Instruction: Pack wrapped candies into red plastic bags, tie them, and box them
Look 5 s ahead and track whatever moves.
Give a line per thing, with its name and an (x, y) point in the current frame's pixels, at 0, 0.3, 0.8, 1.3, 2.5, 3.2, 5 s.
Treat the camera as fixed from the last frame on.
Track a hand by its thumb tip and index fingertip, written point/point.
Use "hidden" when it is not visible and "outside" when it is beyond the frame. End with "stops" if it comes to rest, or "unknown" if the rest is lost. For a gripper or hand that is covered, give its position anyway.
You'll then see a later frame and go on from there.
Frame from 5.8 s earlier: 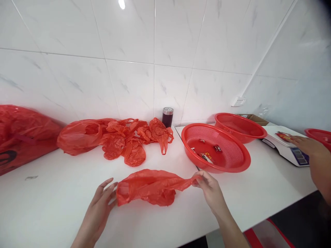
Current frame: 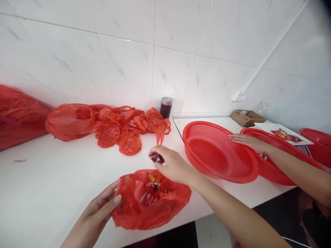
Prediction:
red plastic bag: (150, 201) (148, 198) hidden (141, 191) hidden (123, 200) hidden
handful of assorted wrapped candies: (156, 160) (158, 178) hidden hidden hidden hidden hidden
left hand: (121, 194)/(126, 177) (121, 183)/(121, 165) (92, 163)/(93, 163) unknown
right hand: (158, 166)/(149, 161) (177, 194)/(162, 187) (199, 137)/(188, 133) (161, 127)/(156, 120) (137, 153)/(142, 160) (145, 167)/(151, 165) (169, 121)/(168, 119)

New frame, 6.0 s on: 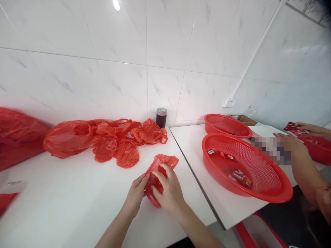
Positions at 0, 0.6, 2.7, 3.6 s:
red plastic bag: (159, 178) (157, 210) (173, 203) (181, 218)
bunch of red wrapped candies: (239, 177) (239, 177) (201, 163) (194, 158)
left hand: (149, 172)/(154, 175) (154, 177)/(157, 176) (145, 191)/(137, 190) (152, 192)/(153, 188)
right hand: (157, 186)/(154, 173) (158, 190)/(156, 184) (199, 172)/(194, 162) (193, 167)/(189, 158)

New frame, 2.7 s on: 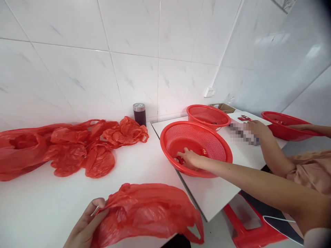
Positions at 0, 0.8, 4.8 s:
red plastic bag: (147, 214) (154, 230) (95, 237)
bunch of red wrapped candies: (181, 159) (175, 155) hidden
left hand: (112, 208)/(104, 207) (121, 206)/(126, 198) (94, 178)/(89, 203)
right hand: (180, 168)/(176, 159) (175, 164)/(170, 155) (175, 176)/(164, 165)

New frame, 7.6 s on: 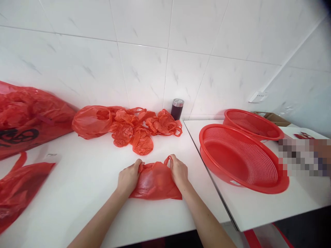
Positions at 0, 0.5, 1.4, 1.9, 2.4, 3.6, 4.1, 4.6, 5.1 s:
red plastic bag: (156, 182) (154, 186) (98, 191) (69, 170) stops
red plastic bag: (168, 124) (168, 124) (168, 124) (168, 124) (168, 124) (175, 124) (189, 139) (164, 165) (158, 187)
red plastic colander basket: (243, 158) (243, 158) (243, 158) (243, 158) (236, 154) (260, 123) stops
left hand: (141, 166)/(142, 168) (132, 175)/(132, 182) (91, 176)/(90, 177) (118, 176)/(117, 171) (140, 174)/(138, 167) (156, 182)/(158, 181) (176, 169)/(170, 154) (158, 163)/(160, 158) (150, 174)/(155, 165)
right hand: (172, 159)/(168, 161) (180, 159)/(177, 164) (182, 164)/(182, 168) (200, 178)/(196, 179) (280, 176)/(274, 172) (188, 115)/(185, 114) (179, 155)/(174, 147) (184, 167)/(185, 155) (162, 190)/(159, 187)

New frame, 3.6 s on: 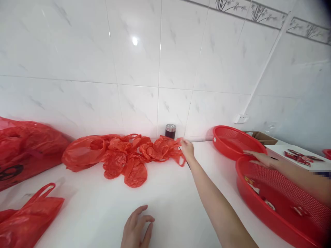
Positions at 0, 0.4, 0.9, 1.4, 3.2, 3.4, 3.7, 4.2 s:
red plastic bag: (170, 149) (182, 166) (158, 198) (150, 230) hidden hidden (164, 242) outside
red plastic colander basket: (287, 200) (287, 200) (287, 200) (287, 200) (231, 185) stops
handful of red and orange wrapped candies: (254, 187) (254, 187) (254, 187) (254, 187) (213, 174) (210, 175) (214, 179) (214, 178)
left hand: (149, 223)/(152, 222) (170, 203)/(163, 185) (149, 198)/(152, 190) (139, 214)/(147, 201) unknown
right hand: (180, 140)/(178, 139) (171, 186)/(165, 177) (180, 199)/(180, 184) (154, 234)/(151, 231) (209, 179)/(207, 161) (209, 188)/(200, 167) (220, 195)/(207, 172) (217, 189)/(207, 172)

